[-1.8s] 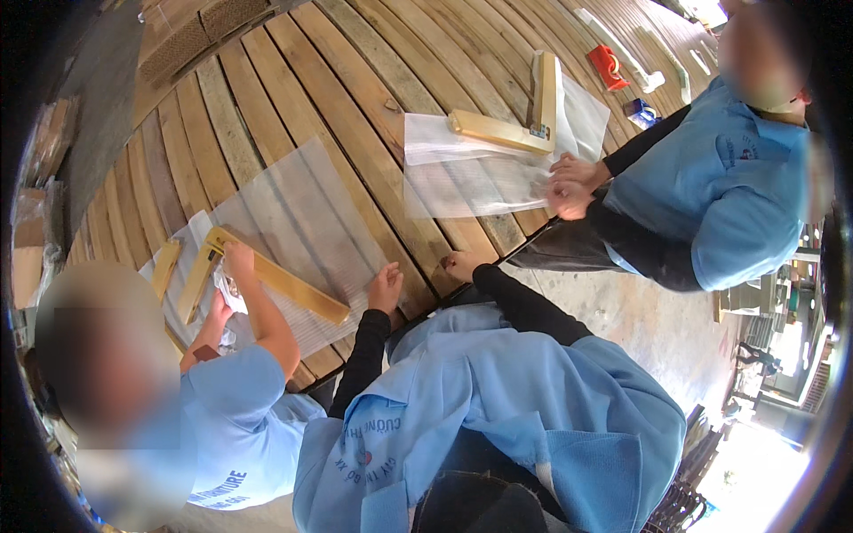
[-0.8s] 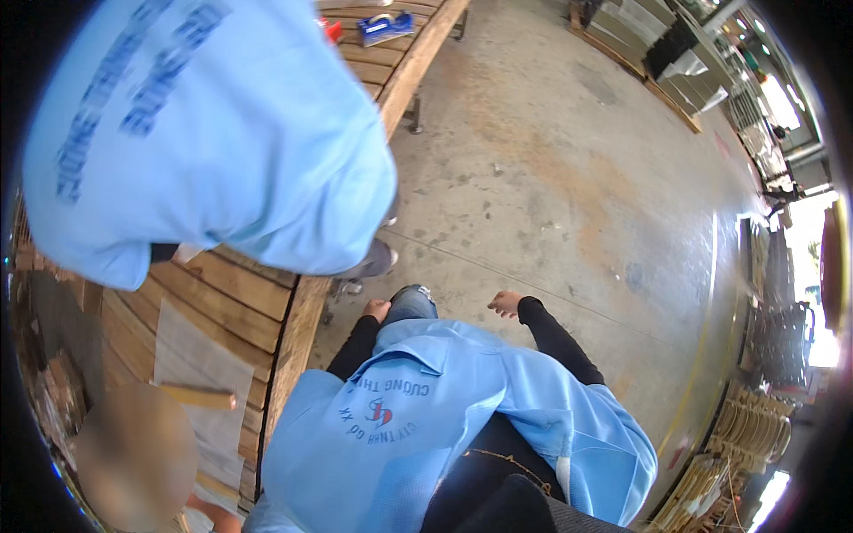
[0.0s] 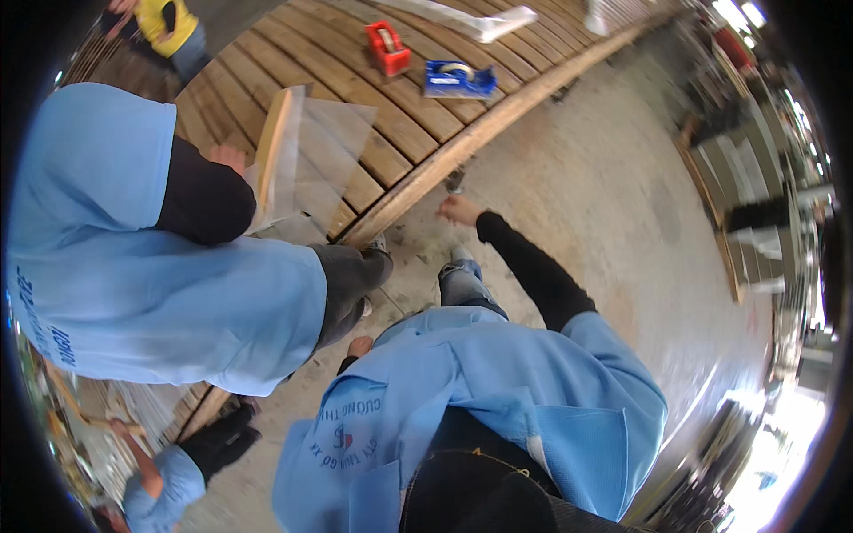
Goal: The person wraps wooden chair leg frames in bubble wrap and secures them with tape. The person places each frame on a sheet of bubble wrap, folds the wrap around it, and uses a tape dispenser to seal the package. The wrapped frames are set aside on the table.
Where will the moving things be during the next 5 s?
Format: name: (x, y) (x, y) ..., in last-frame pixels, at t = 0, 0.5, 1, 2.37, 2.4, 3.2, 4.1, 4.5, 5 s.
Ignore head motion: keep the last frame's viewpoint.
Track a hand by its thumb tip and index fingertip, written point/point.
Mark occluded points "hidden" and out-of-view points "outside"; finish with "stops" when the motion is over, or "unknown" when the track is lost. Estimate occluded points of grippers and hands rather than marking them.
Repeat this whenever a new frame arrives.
red tape dispenser: (388, 48) (388, 48) (385, 61) (296, 435) (289, 432) (186, 321) stops
L-shaped wooden chair leg frame: (147, 348) (147, 348) (147, 348) (147, 348) (147, 348) (147, 348) (149, 334) (132, 348) (126, 352)
L-shaped wooden chair leg frame: (137, 378) (137, 378) (137, 378) (137, 378) (137, 378) (137, 378) (151, 379) (147, 382) (133, 412)
left hand: (372, 336)/(371, 339) (421, 329)/(422, 332) (446, 332)/(446, 335) (403, 465)/(405, 462) (401, 471)/(403, 467) (243, 481)/(243, 480) (156, 390)/(155, 400) (149, 399)/(148, 404) (138, 426)/(134, 430)
right hand: (433, 212)/(440, 213) (377, 77)/(410, 57) (390, 67)/(416, 63) (308, 412)/(298, 400) (295, 411)/(287, 399) (203, 322)/(208, 316) (174, 353)/(175, 336) (154, 365)/(156, 357) (151, 379)/(149, 370)

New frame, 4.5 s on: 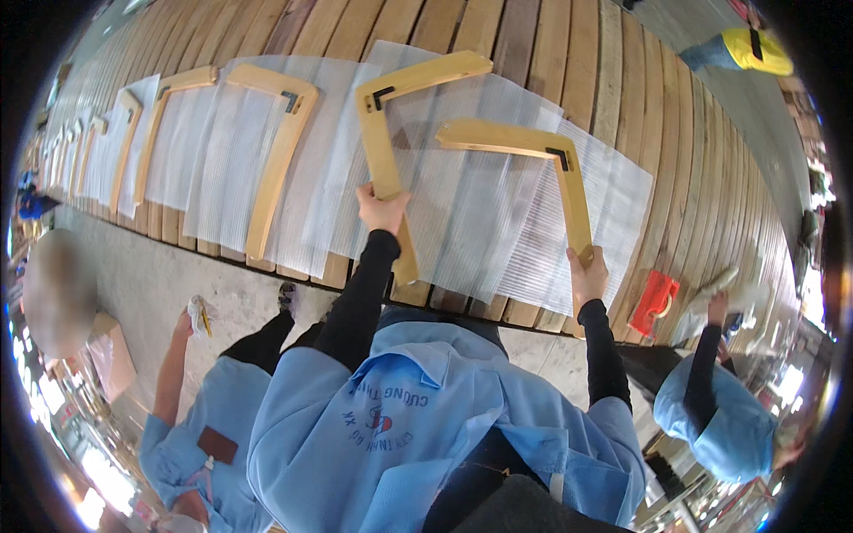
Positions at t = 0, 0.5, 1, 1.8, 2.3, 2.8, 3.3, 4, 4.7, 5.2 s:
L-shaped wooden chair leg frame: (569, 180) (574, 179) (524, 162) (494, 154) (494, 154) (494, 154) (494, 154) (500, 126) (591, 194) (622, 219)
L-shaped wooden chair leg frame: (376, 136) (286, 138) (277, 152) (593, 200) (719, 169) (752, 324) (493, 163) (307, 244) (227, 246) (220, 49)
translucent white wrap sheet: (581, 224) (581, 224) (581, 224) (581, 224) (585, 231) (571, 229) (525, 251) (375, 312) (364, 244) (419, 202)
translucent white wrap sheet: (456, 180) (456, 180) (456, 180) (456, 180) (456, 180) (456, 180) (456, 180) (438, 127) (522, 203) (575, 234)
left hand: (403, 192)/(376, 185) (330, 211)/(300, 202) (331, 229)/(299, 221) (581, 298)/(571, 261) (580, 261)/(568, 226) (469, 242)/(454, 232) (500, 320)/(500, 268) (371, 380)/(346, 342) (317, 337)/(294, 294) (424, 239)/(406, 195)
right hand: (571, 249)/(586, 249) (550, 252)/(571, 252) (490, 225)/(509, 231) (606, 257)/(597, 254) (718, 197)/(729, 194) (768, 322)/(772, 286) (517, 178)/(502, 164) (463, 165)/(508, 170) (568, 228)/(596, 227) (577, 223)/(598, 216)

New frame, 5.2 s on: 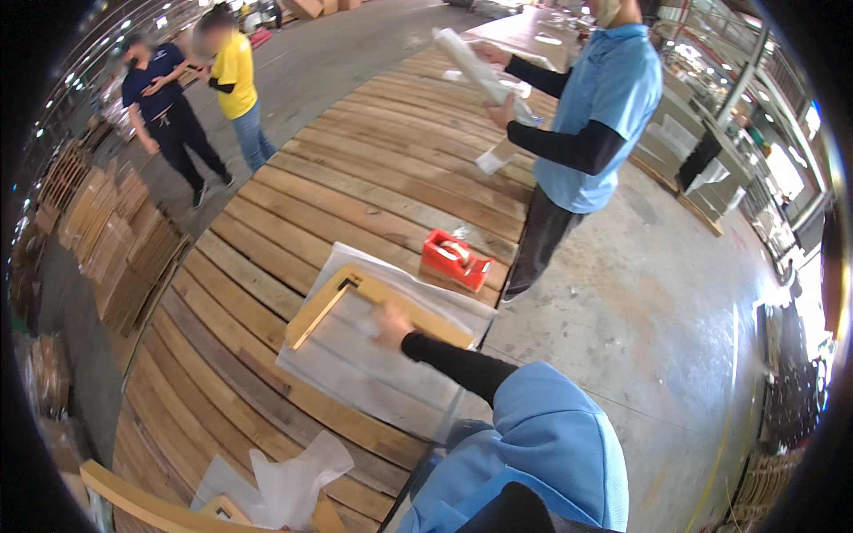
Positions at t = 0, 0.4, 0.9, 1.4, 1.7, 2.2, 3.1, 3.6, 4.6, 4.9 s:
L-shaped wooden chair leg frame: (173, 516) (231, 460) (216, 496) outside outside (289, 502) (461, 347) (394, 337) (252, 401) (271, 411)
translucent white wrap sheet: (296, 480) (313, 444) (307, 452) (258, 442) (329, 426) (312, 486) (315, 415) (341, 439) (322, 430) (322, 430)
left hand: (311, 492)/(288, 486) (317, 474)/(295, 462) (312, 508)/(292, 500) outside outside (334, 532)/(305, 518) (296, 412)/(278, 403) (398, 433)/(362, 437) (258, 439)/(270, 433) (274, 448)/(270, 447)
right hand: (372, 342)/(372, 316) (337, 448)/(309, 426) (295, 422)/(296, 405) (312, 394)/(279, 412) (392, 428)/(372, 432) (336, 494)/(310, 456) (466, 320)/(465, 263) (401, 274)/(386, 265) (247, 336)/(250, 330) (299, 327)/(293, 333)

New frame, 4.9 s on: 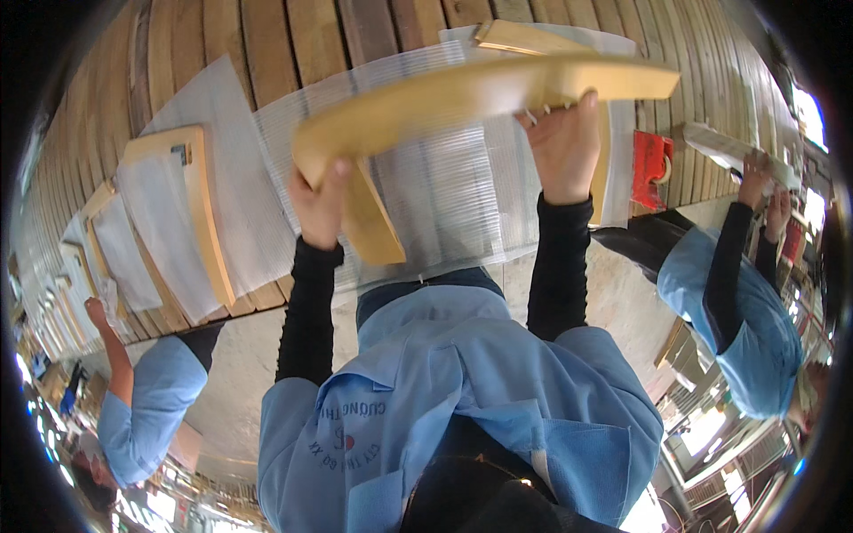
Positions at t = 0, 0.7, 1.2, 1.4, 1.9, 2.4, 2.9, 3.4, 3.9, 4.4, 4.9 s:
L-shaped wooden chair leg frame: (604, 127) (604, 127) (604, 127) (579, 104) (594, 92) (640, 95) (631, 92) (586, 198) (593, 260) (595, 161) (599, 199)
L-shaped wooden chair leg frame: (400, 109) (575, 285) (562, 170) (494, 118) outside outside outside outside stops
translucent white wrap sheet: (407, 180) (407, 180) (407, 180) (407, 180) (407, 180) (407, 180) (407, 180) (407, 180) (407, 180) (372, 168) (415, 164)
left hand: (339, 159)/(323, 145) (409, 212)/(375, 173) (550, 275)/(535, 226) (516, 218)/(487, 181) outside outside outside (468, 130)/(528, 101) (486, 267)/(487, 233) (473, 179)/(440, 145) (502, 224)/(504, 196)
right hand: (597, 92)/(552, 68) (677, 289)/(663, 247) (652, 114)/(615, 104) (566, 151)/(585, 142) (591, 154)/(609, 151) (620, 173)/(626, 167) (616, 170)/(629, 162) (587, 258)/(586, 233) (616, 229)/(599, 196) (630, 112)/(614, 116) (642, 160)/(623, 162)

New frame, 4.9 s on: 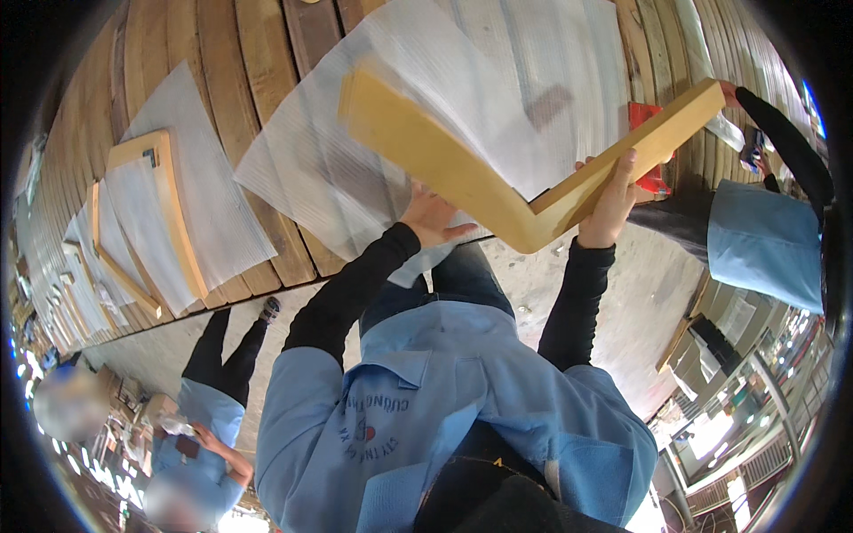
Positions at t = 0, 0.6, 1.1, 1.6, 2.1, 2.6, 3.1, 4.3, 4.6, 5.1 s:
L-shaped wooden chair leg frame: (570, 200) (517, 180) (530, 161) (560, 162) (560, 162) (542, 175) (531, 176) (517, 97) (499, 117) (497, 121)
translucent white wrap sheet: (373, 160) (395, 151) (434, 143) (442, 151) (407, 172) (407, 184) (406, 196) (382, 184) (382, 174) (381, 174)
translucent white wrap sheet: (546, 87) (546, 87) (546, 87) (546, 87) (546, 87) (546, 87) (546, 87) (546, 87) (544, 85) (560, 112)
left hand: (472, 225)/(475, 194) (443, 198)/(409, 156) (457, 157)/(432, 116) (510, 103)/(515, 93) (421, 161)/(437, 158) (458, 175)/(496, 155) (438, 183)/(469, 160) (414, 159)/(440, 128) (416, 147)/(435, 115) (404, 151)/(423, 100)
right hand: (633, 152)/(612, 154) (569, 145)/(561, 147) (543, 126)/(574, 154) (525, 124)/(550, 99) (479, 213)/(473, 194) (482, 223)/(472, 201) (533, 220)/(545, 207) (440, 70)/(425, 49) (436, 33)/(407, 27) (554, 176)/(544, 159)

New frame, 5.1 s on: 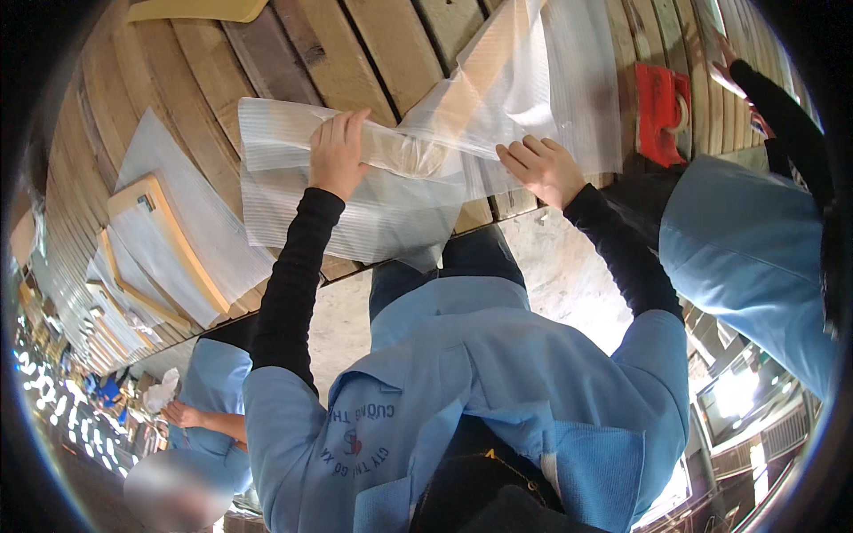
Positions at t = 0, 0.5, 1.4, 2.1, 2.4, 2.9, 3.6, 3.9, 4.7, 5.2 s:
L-shaped wooden chair leg frame: (243, 8) (243, 8) (243, 8) outside outside (510, 53) (476, 87) (485, 79) (458, 97) (458, 97)
translucent white wrap sheet: (349, 184) (339, 184) (336, 174) (336, 174) (336, 174) (336, 174) (336, 174) (336, 174) (329, 205) (340, 104)
translucent white wrap sheet: (513, 100) (530, 117) (540, 108) (529, 60) (521, 82) (550, 113) stops
left hand: (363, 161)/(367, 110) (434, 154)/(418, 89) (476, 184)/(486, 148) (507, 193)/(501, 154) (500, 188)/(501, 150) (494, 190)/(494, 151) (478, 205)/(483, 176) (382, 232)/(352, 220) (311, 233)/(302, 213) (350, 136)/(324, 153)
right hand: (518, 168)/(505, 153) (494, 172)/(483, 141) (495, 171)/(503, 142) outside outside (472, 132)/(461, 101) (437, 152)/(437, 152) (448, 93)/(507, 86) (382, 286)/(391, 232) (434, 53)/(436, 28)

